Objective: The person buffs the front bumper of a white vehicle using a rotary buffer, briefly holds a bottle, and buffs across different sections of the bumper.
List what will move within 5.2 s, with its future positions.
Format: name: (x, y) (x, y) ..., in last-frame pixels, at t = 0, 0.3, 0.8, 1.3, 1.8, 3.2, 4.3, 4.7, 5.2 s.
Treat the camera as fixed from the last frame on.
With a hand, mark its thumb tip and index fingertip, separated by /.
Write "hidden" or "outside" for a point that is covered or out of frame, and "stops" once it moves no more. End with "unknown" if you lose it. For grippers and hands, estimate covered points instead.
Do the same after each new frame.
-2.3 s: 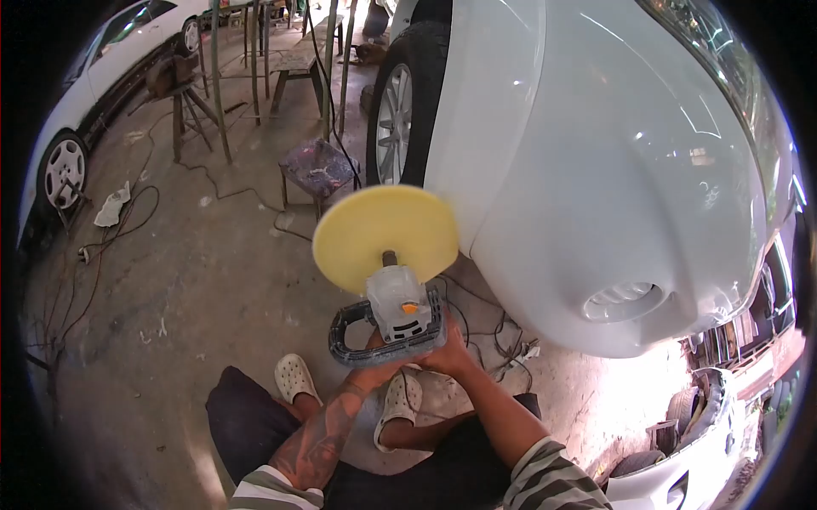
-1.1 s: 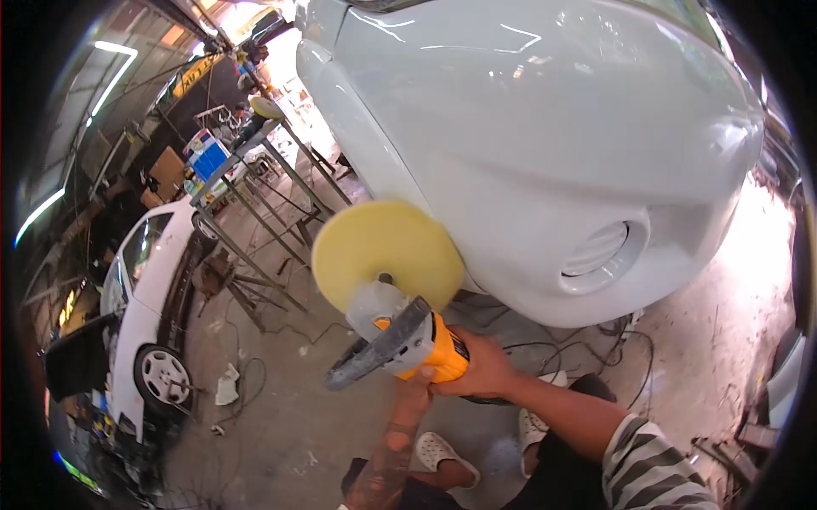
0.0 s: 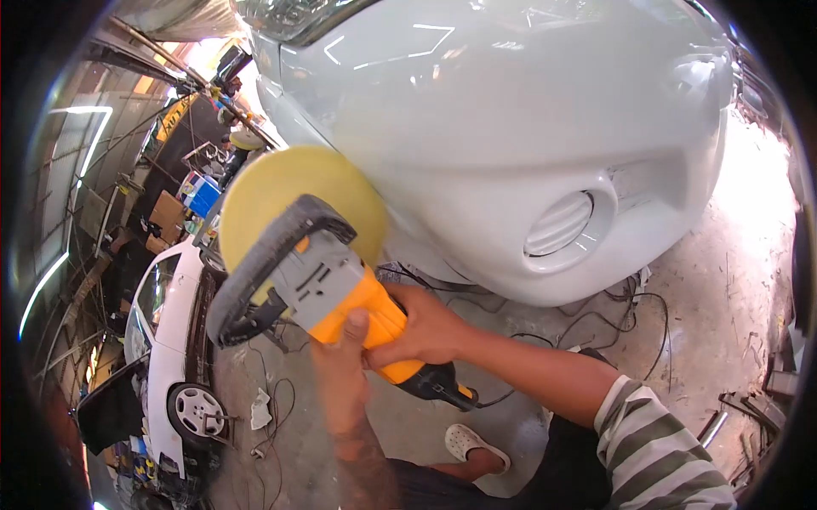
orange rotary buffer with yellow pad: (325, 280) (332, 290) (428, 349) (455, 347) (443, 343) (328, 307) (332, 308) (343, 301) (351, 303)
left hand: (361, 310)/(338, 288) (362, 318)/(346, 295) (456, 370)/(450, 351) (489, 380)/(493, 359) (468, 365)/(466, 348) (331, 318)/(350, 300) (347, 325)/(358, 304) (366, 331)/(368, 305) (381, 350)/(378, 314)
right hand: (369, 361)/(362, 307) (375, 363)/(371, 306) (460, 390)/(459, 344) (491, 379)/(483, 340) (472, 382)/(468, 349) (353, 354)/(362, 303) (364, 359)/(366, 310) (378, 361)/(382, 306) (380, 385)/(398, 302)

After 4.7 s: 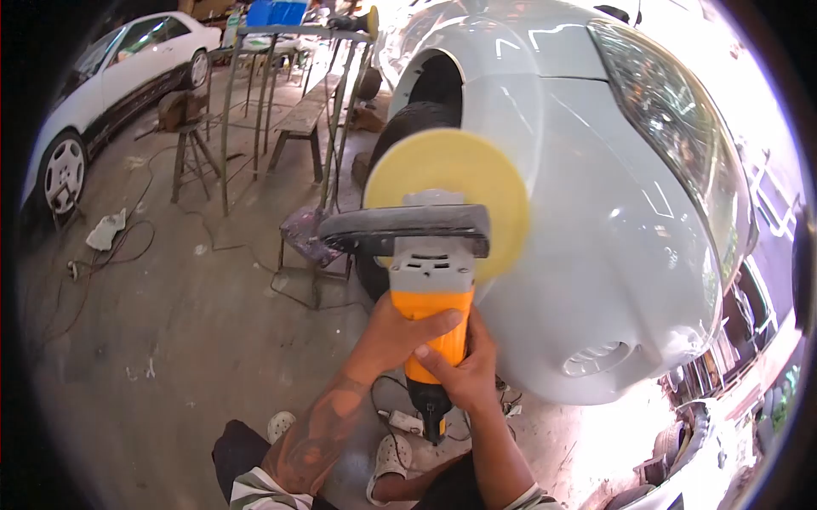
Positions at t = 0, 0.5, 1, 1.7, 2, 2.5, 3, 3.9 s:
orange rotary buffer with yellow pad: (434, 261) (493, 287) (591, 332) (665, 392) (654, 382) (638, 375) (676, 386) hidden
left hand: (458, 315)/(453, 288) (507, 354)/(496, 315) (581, 424)/(561, 355) (668, 452)/(665, 410) (682, 469)/(676, 416) (679, 457)/(667, 401) (682, 417)/(655, 362) unknown
right hand: (420, 347)/(450, 297) (468, 385)/(511, 318) (569, 462)/(581, 384) (530, 503)/(542, 483) (544, 498)/(551, 487) (542, 475)/(547, 461) outside/(603, 489) unknown

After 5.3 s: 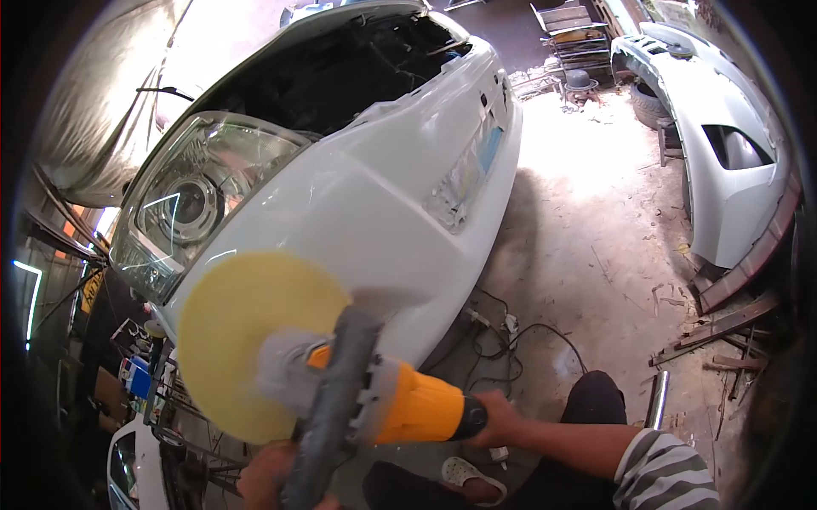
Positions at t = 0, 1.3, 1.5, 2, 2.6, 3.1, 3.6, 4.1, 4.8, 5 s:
orange rotary buffer with yellow pad: (342, 385) (444, 307) (449, 298) (462, 283) (459, 296) (495, 198) (517, 158) (512, 154) (507, 166) (509, 165)
left hand: (322, 504)/(277, 451) (488, 401)/(434, 408) (502, 388)/(442, 401) (495, 383)/(456, 381) (474, 410)/(442, 405) (560, 186)/(517, 199) (508, 169)/(498, 163) (482, 196)/(465, 192) (470, 215)/(453, 217) (471, 217)/(455, 218)
right hand: (459, 435)/(455, 408) (500, 421)/(492, 391) (507, 418)/(501, 388) (511, 432)/(502, 408) (511, 420)/(504, 398) (530, 360)/(524, 345) (549, 288)/(553, 283) (543, 274)/(551, 269) stops

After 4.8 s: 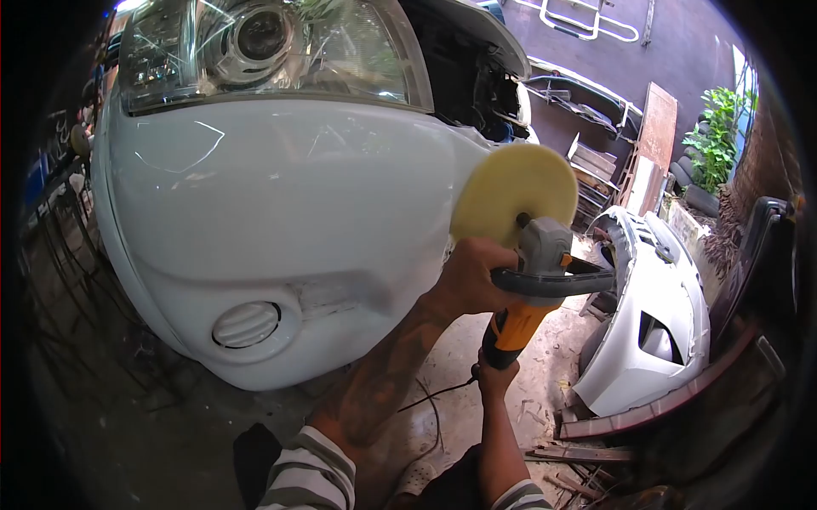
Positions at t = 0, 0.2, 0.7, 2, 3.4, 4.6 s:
orange rotary buffer with yellow pad: (536, 260) (535, 260) (545, 254) (543, 257) (532, 259) (530, 276)
left hand: (519, 284)/(507, 277) (517, 286)/(505, 278) (529, 272)/(522, 261) (531, 270)/(525, 260) (607, 303)/(573, 298) (593, 294)/(563, 282)
right hand: (482, 349)/(488, 350) (482, 349)/(489, 350) (479, 343)/(485, 345) (475, 339)/(480, 343) (466, 379)/(471, 362) (470, 383)/(474, 375)

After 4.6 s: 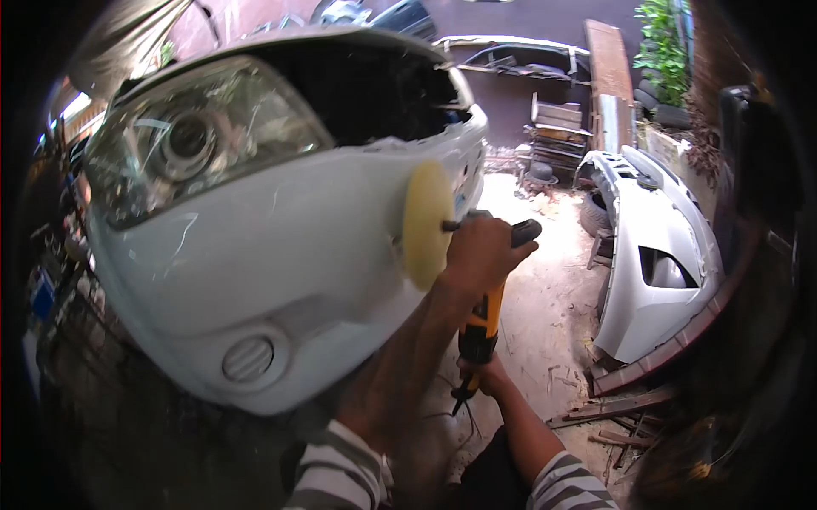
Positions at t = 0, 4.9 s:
orange rotary buffer with yellow pad: (477, 251) outside
left hand: (533, 250)/(502, 248) outside
right hand: (460, 365)/(465, 356) (468, 466)/(481, 445)

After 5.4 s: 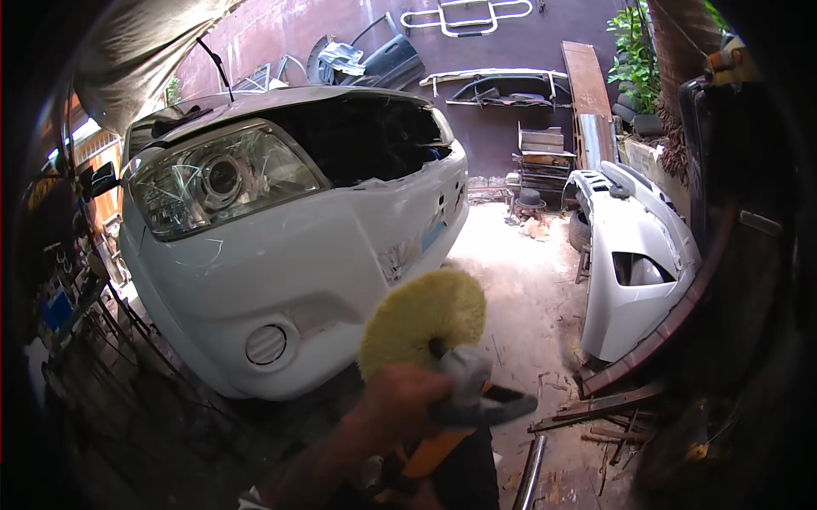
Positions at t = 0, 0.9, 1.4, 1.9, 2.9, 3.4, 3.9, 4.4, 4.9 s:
orange rotary buffer with yellow pad: (453, 386) (439, 266) (422, 282) (447, 248) (429, 248) (449, 242) (431, 252) (429, 248) (453, 234)
left hand: (447, 411)/(437, 398) (474, 260)/(456, 256) (466, 278)/(445, 276) (463, 239)/(453, 234) (390, 261)/(376, 268) (416, 251)/(406, 252) (394, 266)/(382, 272) (391, 261)/(378, 267) (458, 234)/(449, 229)
right hand: (384, 490)/(386, 472) (447, 366)/(450, 358) (447, 378)/(444, 356) (457, 349)/(457, 347) (441, 319)/(450, 321) (450, 324)/(457, 325) (438, 324)/(448, 325) (434, 323)/(443, 323) (443, 330)/(445, 328)

